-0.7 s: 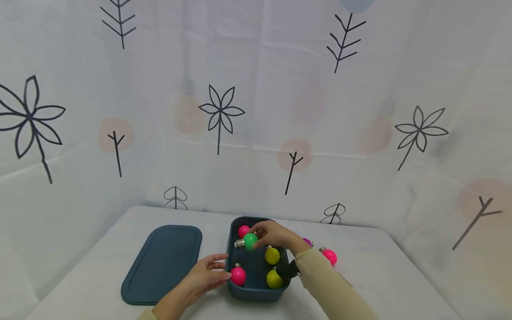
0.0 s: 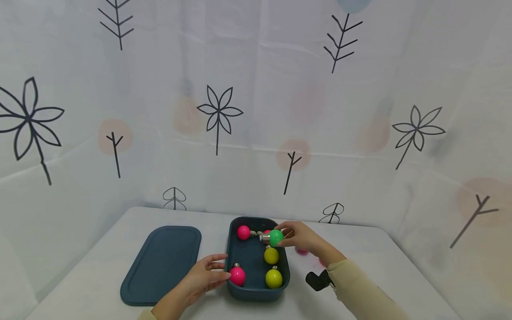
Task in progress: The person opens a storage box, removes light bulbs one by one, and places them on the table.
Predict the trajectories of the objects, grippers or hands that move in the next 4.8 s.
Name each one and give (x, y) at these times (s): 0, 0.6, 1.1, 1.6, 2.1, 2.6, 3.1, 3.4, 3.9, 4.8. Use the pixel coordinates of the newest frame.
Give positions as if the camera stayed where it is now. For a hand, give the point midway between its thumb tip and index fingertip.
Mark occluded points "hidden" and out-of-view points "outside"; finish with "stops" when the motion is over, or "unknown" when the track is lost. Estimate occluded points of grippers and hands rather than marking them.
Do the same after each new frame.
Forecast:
green light bulb: (275, 238) (299, 239) (317, 243) (332, 245) (345, 250) (344, 257) (341, 256) (342, 255) stops
right hand: (283, 238) (307, 241) (326, 245) (342, 247) (357, 251) (356, 257) (354, 258) (357, 258) (360, 256) (342, 242)

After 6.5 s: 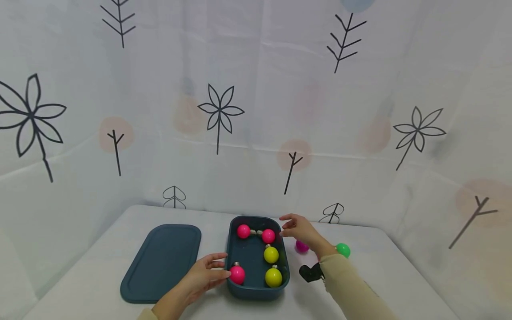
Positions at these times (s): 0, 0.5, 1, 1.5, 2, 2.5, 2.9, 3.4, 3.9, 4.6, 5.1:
pink light bulb: (238, 275) (238, 275) (238, 275) (238, 275) (238, 275) (238, 279) (238, 275) (243, 263) (258, 256) (285, 249) (302, 249)
right hand: (287, 228) (276, 227) (257, 235) (245, 256) (245, 272) (246, 280) (245, 275) (251, 262) (266, 256) (293, 250) (310, 250)

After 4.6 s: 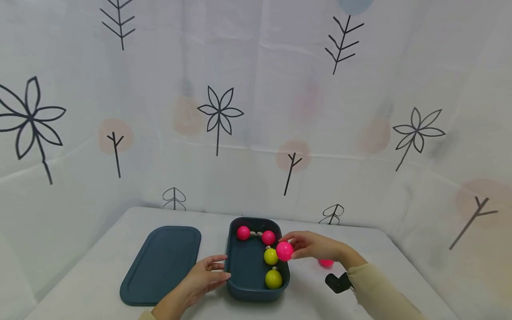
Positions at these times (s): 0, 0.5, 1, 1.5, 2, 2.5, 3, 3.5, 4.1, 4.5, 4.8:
pink light bulb: (285, 251) (302, 251) (309, 262) stops
right hand: (292, 251) (310, 251) (317, 263) (318, 265) (318, 266) (320, 263) (323, 261) (325, 257) (316, 250) (306, 245) (295, 241)

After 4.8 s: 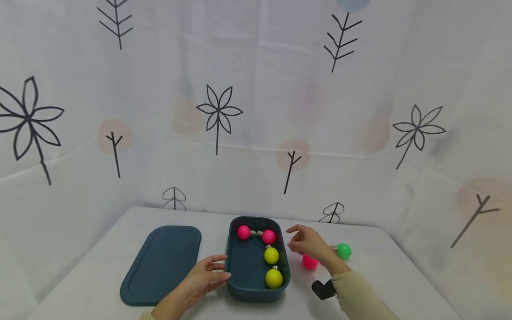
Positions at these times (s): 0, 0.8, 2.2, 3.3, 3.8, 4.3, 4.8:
pink light bulb: (243, 232) (243, 232) (243, 231) (237, 241) (244, 243) (262, 240) (280, 240)
right hand: (295, 240) (273, 230) (255, 235) (245, 243) (252, 244) (271, 241) (289, 242)

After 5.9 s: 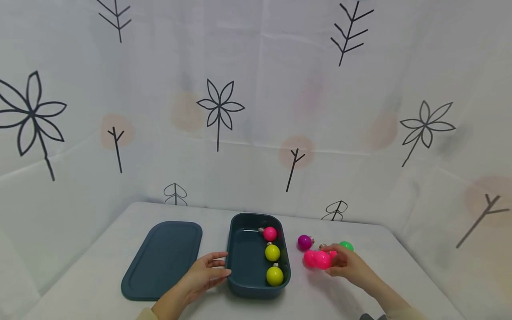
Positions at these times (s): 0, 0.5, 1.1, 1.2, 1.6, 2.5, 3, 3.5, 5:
pink light bulb: (322, 260) (338, 268) (343, 271) stops
right hand: (332, 263) (348, 271) (354, 273) (354, 273) (353, 270) (362, 268) (354, 264) (345, 259) (306, 244)

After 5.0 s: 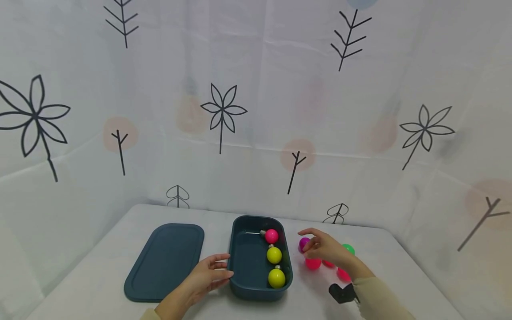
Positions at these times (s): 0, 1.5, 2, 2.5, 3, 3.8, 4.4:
pink light bulb: (272, 236) (272, 236) (270, 236) (257, 236) (246, 239) (240, 242) (245, 243)
right hand: (308, 245) (276, 226) (271, 229) (265, 236) (254, 240) (247, 246) (252, 244)

